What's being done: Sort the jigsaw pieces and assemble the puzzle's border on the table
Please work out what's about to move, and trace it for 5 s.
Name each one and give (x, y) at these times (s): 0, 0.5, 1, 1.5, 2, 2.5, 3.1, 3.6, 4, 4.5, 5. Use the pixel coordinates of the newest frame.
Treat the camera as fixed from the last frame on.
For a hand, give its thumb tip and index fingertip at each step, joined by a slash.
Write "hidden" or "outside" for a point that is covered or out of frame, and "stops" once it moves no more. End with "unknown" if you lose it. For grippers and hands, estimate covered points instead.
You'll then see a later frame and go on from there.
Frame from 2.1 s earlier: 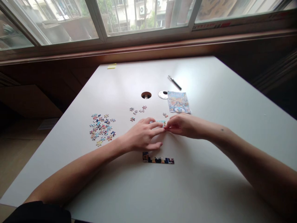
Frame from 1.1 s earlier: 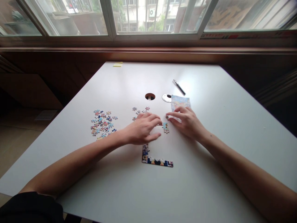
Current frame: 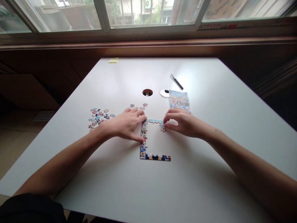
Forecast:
pinkish jigsaw piece: (166, 114) (166, 114) (166, 114) (167, 116) (166, 118) (165, 117) (165, 117) (164, 118) stops
dark multicolored jigsaw piece: (132, 105) (132, 105) (132, 105) (132, 105) (132, 105) (132, 105) (130, 107) (126, 110) (129, 112) (141, 121) (144, 124)
left hand: (146, 142)/(148, 124) (129, 112)/(129, 110) (127, 113)/(129, 114) (127, 114)/(130, 115) (126, 112)/(129, 114) (130, 109)/(134, 106) (130, 108)/(132, 108) (126, 112)/(128, 111) (129, 115)/(133, 113) (142, 128)/(142, 120) (145, 131)/(144, 122)
right hand: (165, 126)/(166, 125) (165, 128)/(165, 126) (175, 111)/(172, 112) (169, 116)/(166, 116) (170, 118)/(169, 118) (170, 118)/(167, 117) (171, 117)/(168, 117) (169, 118)/(167, 118) (168, 119)/(167, 119) stops

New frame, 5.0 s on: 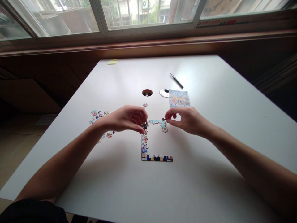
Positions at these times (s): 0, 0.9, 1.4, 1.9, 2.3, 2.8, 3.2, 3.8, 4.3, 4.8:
pinkish jigsaw piece: (163, 120) (163, 121) (165, 131) (164, 117) stops
dark multicolored jigsaw piece: (145, 126) (130, 111) (144, 122) (130, 112) (130, 112) (129, 112) (130, 113) (154, 124) (155, 126) (156, 123)
left hand: (146, 133)/(145, 124) (131, 114)/(132, 110) (144, 125)/(148, 123) (129, 111)/(130, 112) (130, 111)/(131, 111) (129, 113)/(128, 113) (130, 113)/(130, 113) (156, 123)/(152, 122) (153, 124)/(155, 122) (157, 123)/(156, 121)
right hand: (168, 120)/(167, 120) (168, 121)/(167, 121) (169, 132)/(169, 132) (169, 116)/(167, 117) (169, 116)/(167, 118) (169, 117)/(167, 119) (169, 117)/(168, 119) (161, 127)/(161, 127) (162, 126)/(161, 127) (161, 126)/(162, 124)

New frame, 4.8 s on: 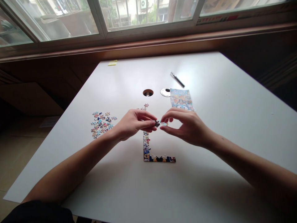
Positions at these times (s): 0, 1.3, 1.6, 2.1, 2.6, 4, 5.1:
dark multicolored jigsaw piece: (157, 123) (129, 111) hidden hidden hidden (128, 111) (128, 111)
pale multicolored jigsaw piece: (143, 109) (143, 109) (143, 109) (144, 114) stops
blue-gray patterned jigsaw piece: (137, 110) (137, 110) (137, 110) (137, 110) (137, 110) (160, 124) (168, 132)
left hand: (158, 123)/(157, 121) (127, 110)/(129, 110) (138, 110)/(143, 109) (140, 115)/(144, 118) (133, 110)/(139, 108) (158, 127)/(159, 126) (165, 133)/(167, 135)
right hand: (163, 126)/(163, 124) (171, 115)/(168, 115) (171, 115)/(168, 115) (171, 115)/(168, 115) (171, 115)/(168, 115) (165, 124)/(162, 120) (179, 139)/(170, 136)

